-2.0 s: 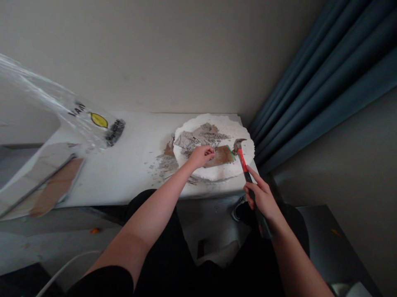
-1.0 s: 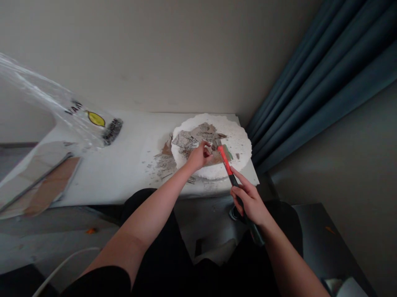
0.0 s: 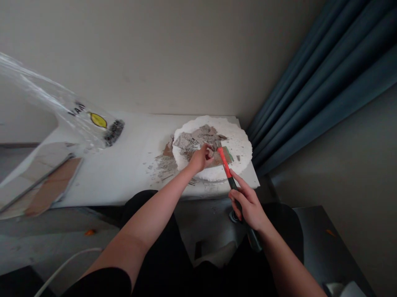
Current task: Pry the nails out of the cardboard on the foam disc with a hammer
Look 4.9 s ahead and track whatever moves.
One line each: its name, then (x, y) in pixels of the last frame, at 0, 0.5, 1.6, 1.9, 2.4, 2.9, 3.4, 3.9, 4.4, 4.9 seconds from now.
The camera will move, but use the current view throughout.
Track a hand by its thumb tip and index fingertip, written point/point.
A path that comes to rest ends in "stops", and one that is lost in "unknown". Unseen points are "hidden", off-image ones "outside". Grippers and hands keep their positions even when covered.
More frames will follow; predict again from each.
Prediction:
red and black claw hammer: (230, 177) (227, 179) (229, 179) (245, 172) (243, 172) stops
left hand: (213, 159)/(212, 149) (213, 159)/(212, 149) (205, 152)/(208, 142) (211, 149)/(212, 150) (219, 146)/(213, 149) (217, 146)/(216, 147) (215, 155)/(212, 155) stops
right hand: (231, 190)/(229, 171) (229, 191)/(228, 173) (230, 190)/(229, 173) (243, 181)/(246, 166) (240, 182)/(242, 168) stops

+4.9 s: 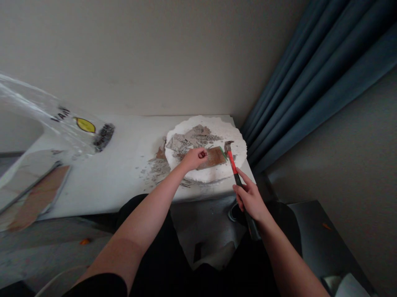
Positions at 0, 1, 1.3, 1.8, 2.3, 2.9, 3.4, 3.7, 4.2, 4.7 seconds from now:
red and black claw hammer: (236, 174) (234, 173) (232, 175) (229, 176) (226, 178) (223, 180) (227, 177) (229, 176) (226, 179) (229, 177)
left hand: (207, 159)/(205, 159) (206, 158)/(206, 153) stops
right hand: (232, 185)/(236, 169) (233, 188)/(234, 167) (232, 189)/(232, 168) (229, 191)/(228, 169) (227, 192)/(226, 171) (225, 193)/(223, 172) (226, 191)/(226, 170) (229, 191)/(228, 170) (227, 193)/(225, 172) (229, 191)/(228, 170)

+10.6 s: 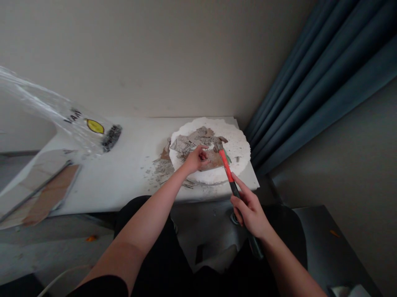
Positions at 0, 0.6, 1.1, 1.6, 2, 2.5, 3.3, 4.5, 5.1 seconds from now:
red and black claw hammer: (231, 181) (223, 184) (224, 184) (234, 178) (237, 180) (238, 179) (237, 181) (241, 183) (237, 181)
left hand: (209, 162)/(208, 150) (204, 157)/(205, 149) (203, 155)/(204, 147) (211, 151)/(212, 151) (214, 148)/(214, 150) (213, 149)/(213, 149) (211, 147)/(211, 144) (217, 147)/(218, 140) (212, 159)/(210, 157)
right hand: (230, 197)/(230, 175) (223, 199)/(222, 180) (224, 197)/(223, 178) (233, 191)/(234, 173) (234, 193)/(233, 182) (236, 192)/(234, 183) (234, 193)/(233, 183) (240, 189)/(239, 186) (232, 195)/(237, 174)

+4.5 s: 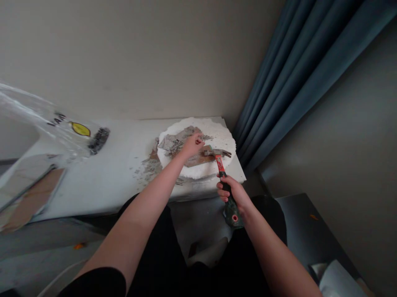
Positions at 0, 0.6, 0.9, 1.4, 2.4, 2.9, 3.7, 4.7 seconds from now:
red and black claw hammer: (223, 174) (220, 173) (226, 169) (225, 170) (215, 173) (213, 174) stops
left hand: (203, 144)/(204, 137) (198, 156)/(196, 154) (199, 156)/(197, 154) (199, 156)/(197, 155) (199, 157)/(197, 155) (199, 158)/(197, 150) (198, 158)/(197, 147) (192, 152)/(194, 144)
right hand: (221, 178)/(221, 177) (215, 185)/(221, 167) (219, 182)/(226, 164) (219, 183)/(226, 165) (214, 188)/(215, 168) stops

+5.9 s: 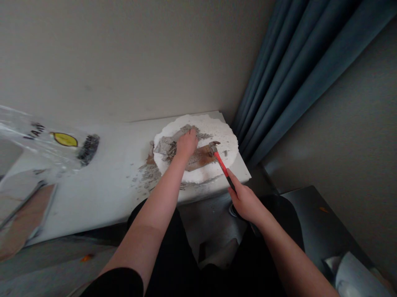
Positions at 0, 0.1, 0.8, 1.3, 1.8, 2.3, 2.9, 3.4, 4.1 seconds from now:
red and black claw hammer: (228, 177) (227, 176) (227, 175) (227, 175) (227, 175) (228, 176) (226, 176) (220, 180) (222, 177)
left hand: (195, 138)/(196, 136) (196, 141)/(197, 140) (203, 154)/(201, 159) (203, 154)/(199, 159) stops
right hand: (230, 190)/(228, 169) (230, 189)/(228, 169) (230, 190)/(227, 169) (230, 190)/(227, 169) (230, 190)/(227, 169) (230, 190)/(227, 169) (229, 191)/(227, 169) (222, 196)/(219, 172) (224, 194)/(222, 170)

